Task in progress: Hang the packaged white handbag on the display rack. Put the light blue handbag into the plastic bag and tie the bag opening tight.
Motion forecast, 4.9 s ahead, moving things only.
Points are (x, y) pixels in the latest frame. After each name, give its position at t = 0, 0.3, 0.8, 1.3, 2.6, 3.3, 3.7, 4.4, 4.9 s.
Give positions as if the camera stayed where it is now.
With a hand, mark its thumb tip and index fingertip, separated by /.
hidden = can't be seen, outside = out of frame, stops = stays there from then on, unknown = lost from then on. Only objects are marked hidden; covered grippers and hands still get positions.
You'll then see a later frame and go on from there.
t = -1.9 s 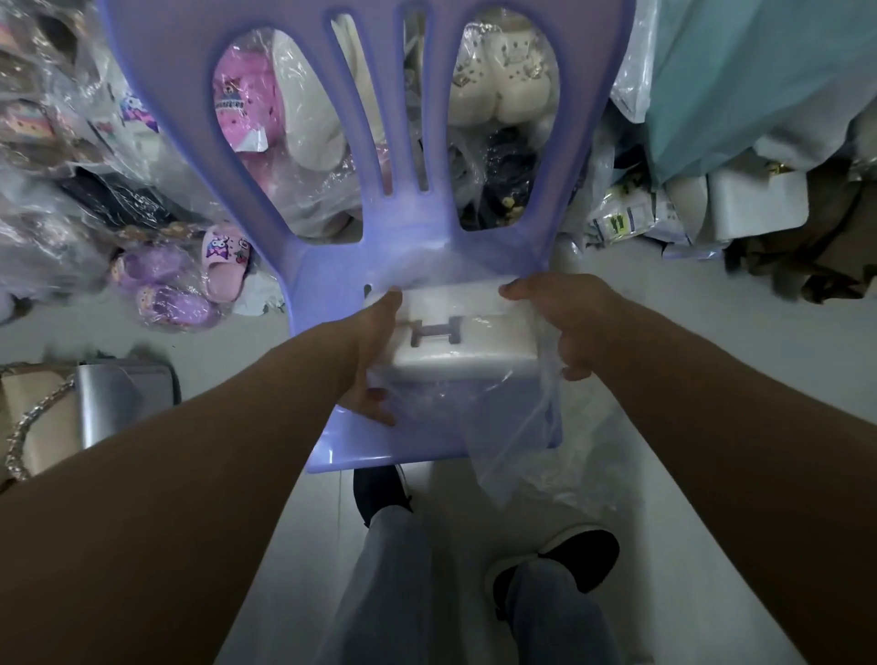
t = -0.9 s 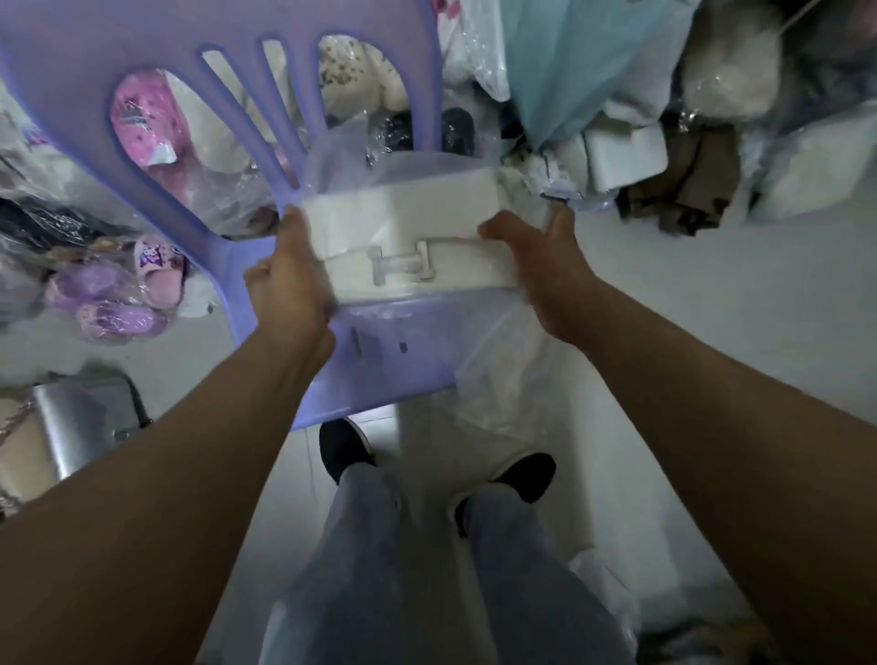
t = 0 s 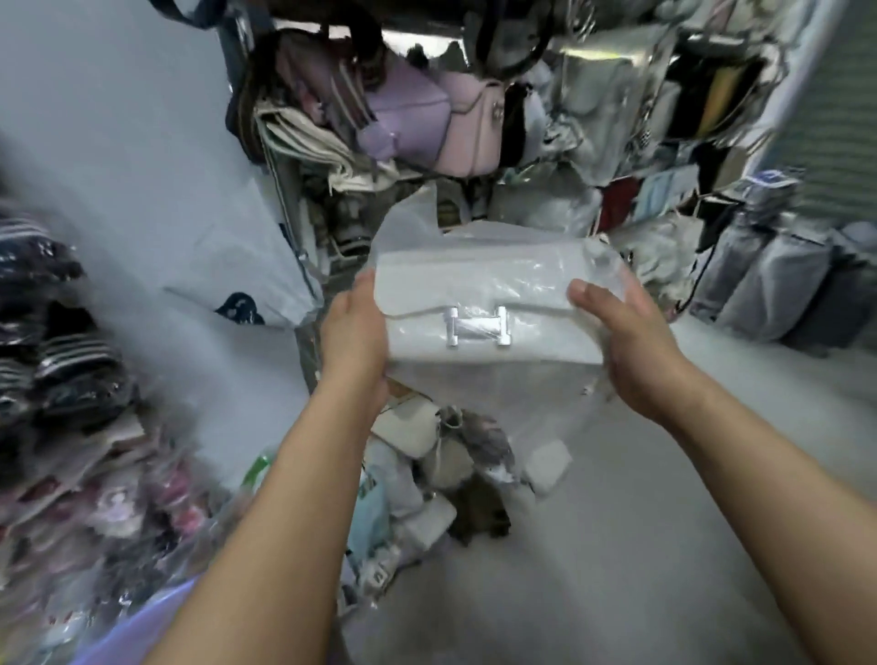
white handbag in clear plastic wrap: (486, 304) (525, 283) (537, 263) (532, 218) (539, 223) hidden hidden hidden hidden
left hand: (374, 271)/(387, 282) (423, 240)/(434, 247) (465, 235)/(462, 250) (528, 225)/(484, 212) (530, 230)/(508, 223) outside unknown
right hand: (566, 288)/(569, 257) (598, 269)/(619, 240) (590, 261)/(606, 249) (562, 224)/(575, 219) (544, 222)/(555, 214) (98, 509)/(75, 441) outside unknown

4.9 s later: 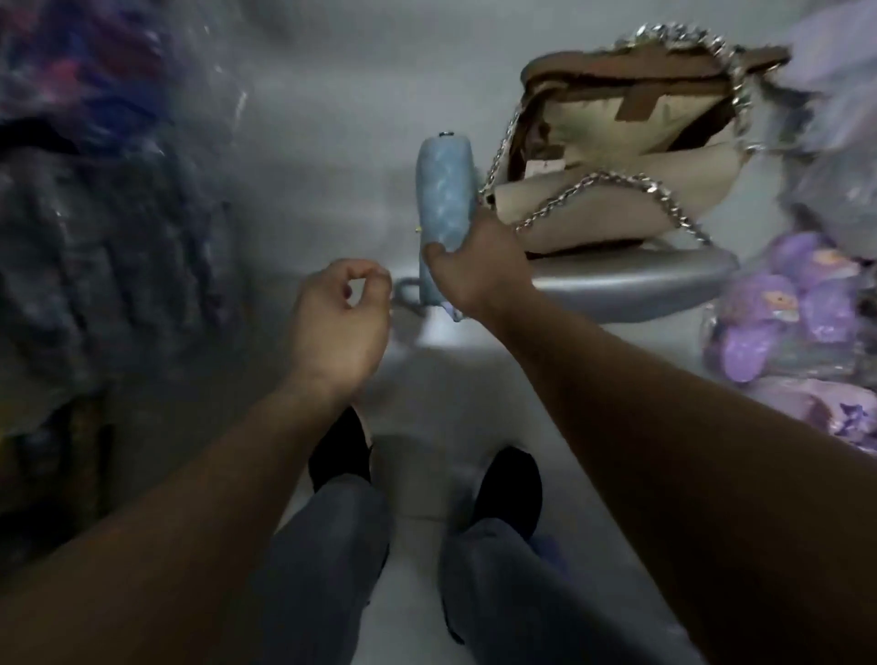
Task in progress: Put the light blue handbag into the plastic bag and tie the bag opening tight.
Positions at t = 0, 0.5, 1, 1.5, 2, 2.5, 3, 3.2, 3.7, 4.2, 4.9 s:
light blue quilted handbag: (445, 213) (446, 200) (440, 257) (751, 398) outside outside outside outside outside stops
left hand: (379, 272)/(386, 276) (367, 296)/(372, 302) (332, 209)/(327, 245) outside/(843, 218) outside outside outside outside outside outside outside
right hand: (433, 245)/(463, 230) (422, 248)/(475, 201) (476, 266)/(514, 239) outside outside outside outside outside outside outside outside

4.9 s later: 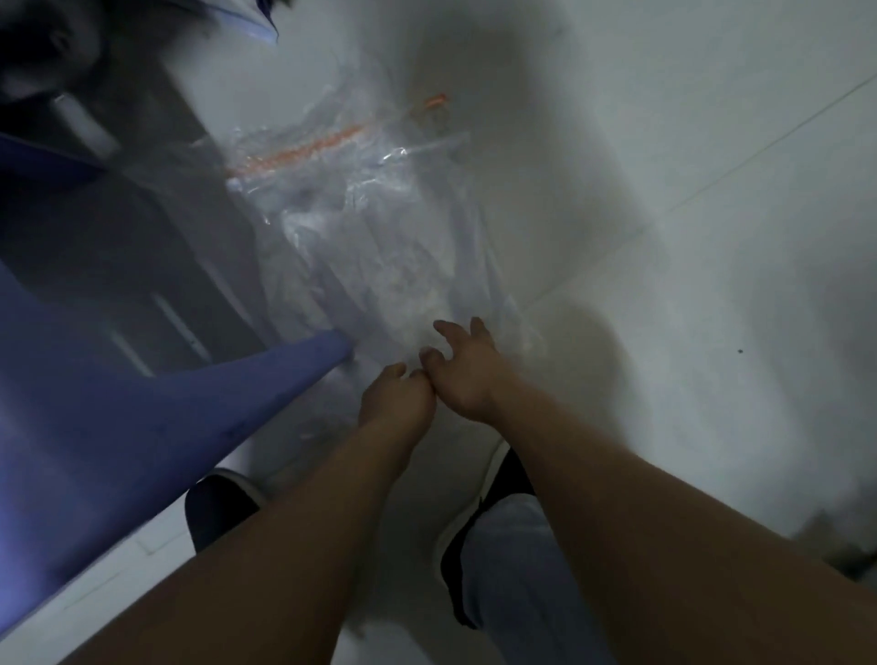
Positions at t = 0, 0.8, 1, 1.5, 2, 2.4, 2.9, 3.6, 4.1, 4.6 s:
clear plastic bag: (391, 281) (386, 283) (403, 257) (275, 63) hidden hidden outside outside outside outside
left hand: (420, 371)/(413, 364) (392, 335)/(377, 336) (410, 335)/(372, 322) (254, 157)/(166, 134) unknown
right hand: (423, 344)/(438, 318) (421, 313)/(423, 317) (448, 293)/(456, 306) (483, 186)/(540, 245) unknown

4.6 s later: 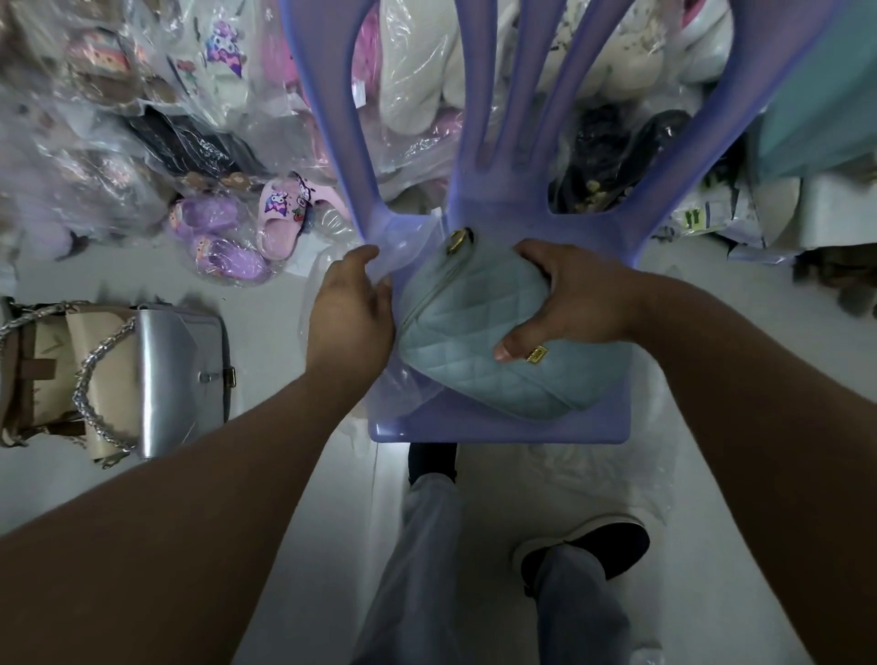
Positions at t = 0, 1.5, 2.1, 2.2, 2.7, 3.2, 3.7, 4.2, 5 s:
light blue quilted handbag: (507, 329) (548, 233) (483, 252) (490, 245) (485, 253) (486, 252) (490, 243) (483, 250) (509, 258)
clear plastic bag: (384, 302) (492, 143) (422, 166) (429, 162) (496, 163) (467, 201) (495, 211) (495, 240) (521, 274)
left hand: (379, 278)/(374, 251) (427, 204)/(474, 228) (416, 234)/(439, 248) (423, 242)/(442, 256) (368, 205)/(391, 212) (423, 266)/(409, 252) (385, 198)/(439, 229) (408, 202)/(462, 217) (455, 191)/(497, 239)
right hand: (499, 357)/(495, 283) (541, 244)/(627, 218) (568, 299)/(558, 259) (582, 272)/(565, 259) (563, 303)/(566, 284) (542, 341)/(575, 241) (516, 317)/(539, 289) (508, 314)/(541, 275) (610, 215)/(572, 232)

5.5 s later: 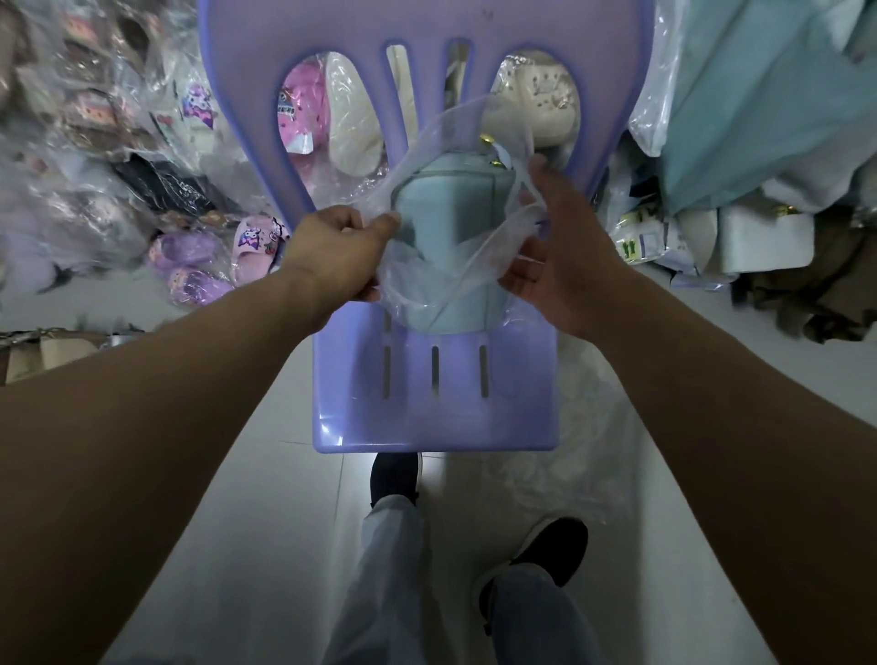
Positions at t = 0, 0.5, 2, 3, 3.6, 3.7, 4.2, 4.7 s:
light blue quilted handbag: (449, 240) (452, 244) (504, 235) (454, 209) (447, 222) (456, 220) (485, 310) (563, 206)
clear plastic bag: (452, 226) (460, 210) (408, 186) (455, 194) (465, 208) (473, 211) (500, 283) (572, 196)
left hand: (395, 207)/(376, 245) (311, 132)/(322, 128) (606, 137)/(591, 147) (371, 104)/(370, 113) (374, 126)/(389, 156) (383, 125)/(398, 157) (430, 268)/(430, 282) (425, 84)/(404, 165)
right hand: (523, 168)/(505, 204) (608, 137)/(594, 191) (581, 180)/(588, 170) (550, 162)/(540, 153) (531, 158)/(600, 199) (529, 155)/(573, 226) (500, 238)/(541, 273) (702, 223)/(643, 202)

